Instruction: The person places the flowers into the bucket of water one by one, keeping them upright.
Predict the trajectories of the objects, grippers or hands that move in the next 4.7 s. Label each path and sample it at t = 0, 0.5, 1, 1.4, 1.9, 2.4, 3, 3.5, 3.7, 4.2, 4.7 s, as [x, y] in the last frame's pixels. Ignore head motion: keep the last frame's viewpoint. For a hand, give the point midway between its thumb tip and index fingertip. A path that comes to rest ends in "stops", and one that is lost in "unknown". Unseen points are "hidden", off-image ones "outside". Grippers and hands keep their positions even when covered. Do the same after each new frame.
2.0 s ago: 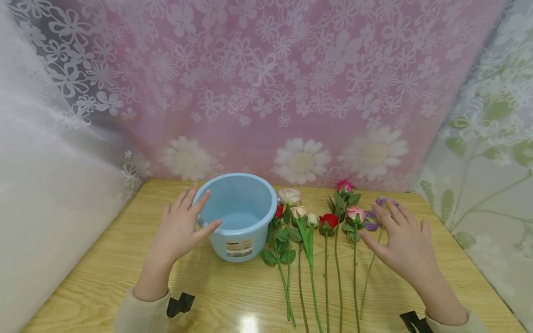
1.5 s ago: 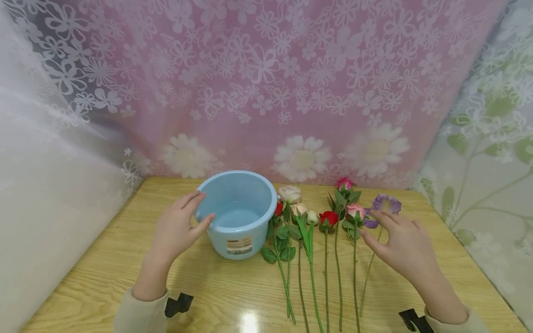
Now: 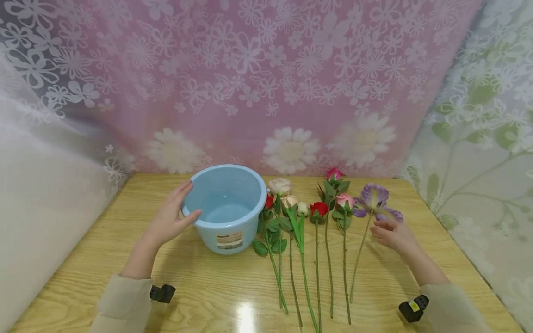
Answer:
purple iris flower: [373, 204] [373, 204] [374, 205] [377, 202] [383, 192] [386, 181] [385, 171] [379, 163] [375, 161] [370, 157] [361, 151]
right hand: [377, 224] [372, 230] [366, 231] [368, 229] [374, 222] [376, 217] [376, 212] [372, 208] [369, 207] [362, 202] [354, 196]

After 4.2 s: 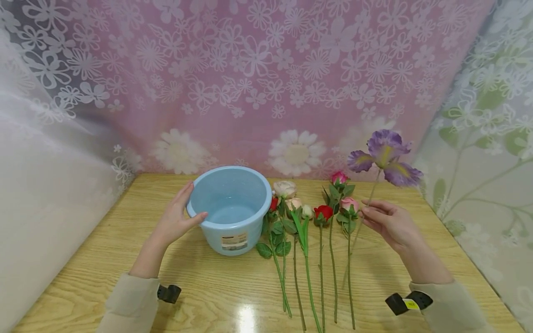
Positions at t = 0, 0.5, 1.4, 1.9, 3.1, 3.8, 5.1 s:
purple iris flower: [383, 161] [376, 155] [371, 131] [371, 110] [340, 58] [283, 81] [236, 129]
right hand: [368, 206] [360, 200] [347, 178] [342, 161] [307, 118] [266, 137] [240, 180]

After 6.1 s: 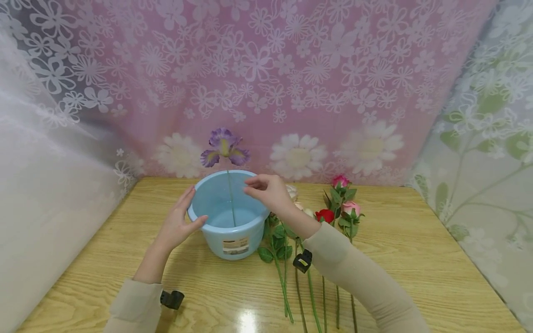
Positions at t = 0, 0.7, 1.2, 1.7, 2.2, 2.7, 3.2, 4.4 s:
right hand: [250, 187] [287, 191] [311, 200] [335, 212] [350, 221] [364, 228] [366, 232] [359, 245]

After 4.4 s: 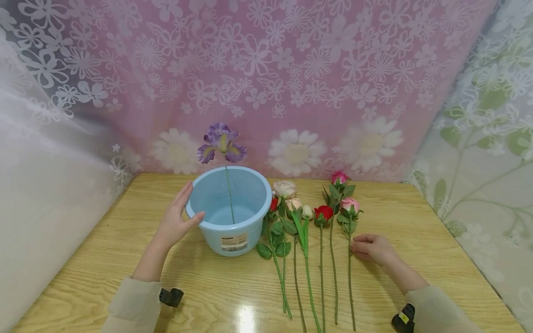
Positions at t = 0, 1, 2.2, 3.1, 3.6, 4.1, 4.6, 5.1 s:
light pink rose: [350, 216] [350, 218] [349, 217] [357, 189] [357, 176] [341, 166] [328, 154] [326, 141]
right hand: [357, 242] [353, 244] [355, 238] [358, 219] [354, 210] [339, 201] [326, 192] [322, 179]

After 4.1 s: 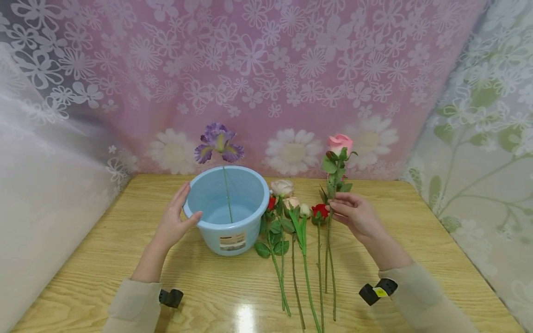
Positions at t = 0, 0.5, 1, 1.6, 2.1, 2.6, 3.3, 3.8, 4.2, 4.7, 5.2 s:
light pink rose: [337, 163] [324, 152] [321, 139] [324, 111] [325, 89] [316, 80] [298, 81] [291, 85] [292, 90] [275, 109] [260, 130]
right hand: [336, 199] [323, 190] [319, 177] [318, 155] [314, 137] [304, 126] [285, 125] [279, 129] [278, 131] [268, 147] [257, 164]

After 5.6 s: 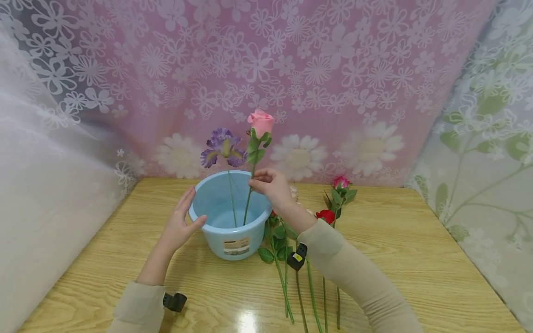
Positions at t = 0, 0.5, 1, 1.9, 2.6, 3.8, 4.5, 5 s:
light pink rose: [257, 144] [252, 152] [251, 157] stops
right hand: [257, 178] [254, 183] [256, 184] [277, 184] [301, 195] [336, 219] [341, 227] [341, 229]

